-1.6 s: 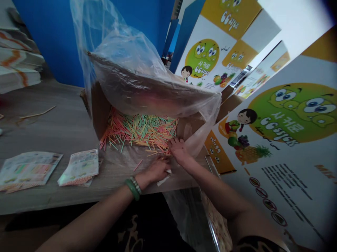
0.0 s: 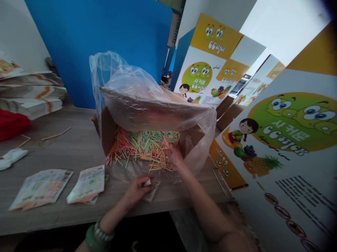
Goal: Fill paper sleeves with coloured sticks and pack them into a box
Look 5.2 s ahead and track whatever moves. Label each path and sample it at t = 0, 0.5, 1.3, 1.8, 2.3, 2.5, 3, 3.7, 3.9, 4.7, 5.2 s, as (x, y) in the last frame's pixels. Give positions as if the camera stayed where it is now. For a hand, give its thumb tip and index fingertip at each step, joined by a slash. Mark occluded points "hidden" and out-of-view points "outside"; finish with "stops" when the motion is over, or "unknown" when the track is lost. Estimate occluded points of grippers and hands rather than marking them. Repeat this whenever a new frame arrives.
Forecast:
printed paper sleeve: (151, 189) (135, 176) (128, 192) (132, 195) (130, 187) (129, 184) (125, 186) (114, 188) (114, 189) (118, 188) (120, 188)
bunch of coloured sticks: (167, 145) (159, 155) (147, 176) (144, 172) (134, 177) (134, 177) (133, 169) (137, 168) (136, 170) (135, 171) (137, 167)
left hand: (152, 188)/(150, 190) (138, 170)/(137, 172) (130, 190)/(132, 188) (134, 193)/(134, 197) unknown
right hand: (169, 150)/(165, 147) (156, 155)/(151, 157) (148, 176)/(146, 180) (145, 174)/(143, 175) (137, 181)/(134, 180) (136, 180)/(133, 182) (134, 169)/(131, 172) (133, 170)/(134, 167) (134, 170)/(133, 170) (134, 172)/(132, 171) (137, 163)/(137, 165)

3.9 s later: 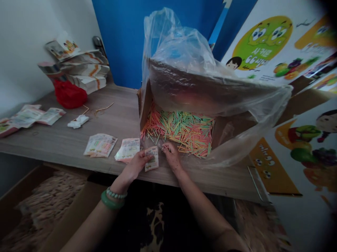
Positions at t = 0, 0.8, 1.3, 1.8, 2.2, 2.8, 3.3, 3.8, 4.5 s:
printed paper sleeve: (151, 158) (154, 158) (156, 158) (154, 160) (156, 163) (155, 157) (153, 155) (105, 143) (98, 145)
bunch of coloured sticks: (166, 148) (165, 148) (169, 145) (170, 148) (163, 146) (157, 150) hidden hidden hidden
left hand: (156, 156)/(156, 156) (157, 155)/(158, 156) (158, 154)/(159, 157) (158, 156)/(150, 161) (161, 158)/(155, 162) (161, 152)/(162, 155) (157, 152)/(159, 151) (105, 139)/(108, 139) (135, 150)/(134, 147)
right hand: (164, 147)/(163, 147) (164, 149)/(162, 148) (169, 141)/(169, 143) (173, 140)/(172, 143) (169, 136)/(168, 138) (159, 145)/(159, 149) (159, 151)/(159, 155) (136, 151)/(138, 147) (140, 148)/(137, 153)

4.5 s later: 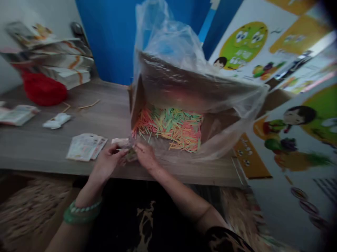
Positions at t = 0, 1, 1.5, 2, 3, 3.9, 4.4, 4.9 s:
printed paper sleeve: (128, 149) (164, 163) (159, 162) (154, 158) (171, 158) (154, 154) (164, 152) (163, 149)
bunch of coloured sticks: hidden hidden hidden (176, 138) (172, 145) (171, 143) (162, 142) (163, 143)
left hand: (129, 150)/(127, 147) (165, 161)/(159, 163) (161, 160)/(156, 162) (156, 155)/(151, 157) (168, 160)/(167, 163) (155, 151)/(151, 153) (163, 149)/(164, 152) (160, 146)/(161, 148)
right hand: (134, 147)/(131, 152) (194, 144)/(192, 141) (196, 143)/(194, 140) (176, 137)/(174, 135) (169, 146)/(167, 148) (171, 140)/(170, 141) (155, 148)/(159, 148) (156, 147)/(156, 146)

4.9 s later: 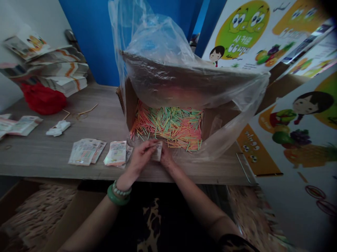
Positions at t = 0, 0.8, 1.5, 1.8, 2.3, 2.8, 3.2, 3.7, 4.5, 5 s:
printed paper sleeve: (156, 150) (145, 157) (147, 161) (148, 158) (146, 153) (97, 153) (89, 151) stops
printed paper sleeve: hidden hidden hidden hidden (115, 154) (115, 154) (118, 152) (133, 153) (147, 159) (149, 153)
bunch of coloured sticks: (160, 143) (160, 145) (152, 148) (149, 148) hidden hidden hidden hidden hidden hidden
left hand: (156, 147)/(157, 148) (148, 151)/(143, 156) (152, 154)/(146, 159) (152, 152)/(154, 155) (146, 149)/(149, 148) (101, 144)/(103, 150) (93, 145)/(91, 141) (138, 152)/(138, 149) (151, 158)/(151, 157) (151, 152)/(152, 152)
right hand: (154, 147)/(153, 146) (159, 139)/(160, 139) (155, 139)/(156, 142) (147, 145)/(149, 148) (152, 150)/(154, 154) (122, 154)/(127, 155) (130, 151)/(128, 155) (161, 149)/(156, 151) (198, 140)/(196, 138) (157, 141)/(156, 144)

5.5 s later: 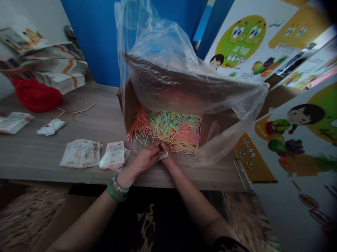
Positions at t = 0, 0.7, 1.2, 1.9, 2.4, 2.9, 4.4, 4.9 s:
printed paper sleeve: (161, 155) (147, 153) (148, 156) (146, 150) (139, 158) (86, 154) stops
bunch of coloured sticks: (156, 148) (157, 147) (157, 141) (147, 146) hidden hidden hidden hidden
left hand: (162, 155)/(162, 158) (151, 151)/(149, 150) (153, 156)/(146, 160) (148, 149)/(151, 152) (140, 151)/(142, 153) (88, 144)/(85, 142) (119, 152)/(117, 145) (118, 149)/(113, 146)
right hand: (154, 148)/(154, 149) (157, 148)/(154, 148) (160, 133)/(159, 134) (149, 149)/(146, 143) (143, 157)/(142, 159) (159, 155)/(155, 154) (175, 132)/(173, 130) unknown

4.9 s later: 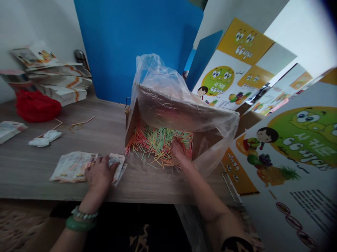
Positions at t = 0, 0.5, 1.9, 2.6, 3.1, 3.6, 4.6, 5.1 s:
printed paper sleeve: (115, 165) (115, 166) (131, 181) (147, 192) (142, 197) (148, 195) (132, 203) (150, 204)
bunch of coloured sticks: hidden (177, 139) (153, 162) (157, 170) (160, 172) (157, 180) (148, 174) (143, 182)
left hand: (116, 161)/(110, 158) (110, 157)/(111, 156) (133, 175)/(131, 177) (151, 185)/(154, 188) (142, 192)/(144, 194) (146, 195)/(153, 194) (132, 195)/(134, 194) (150, 195)/(148, 199)

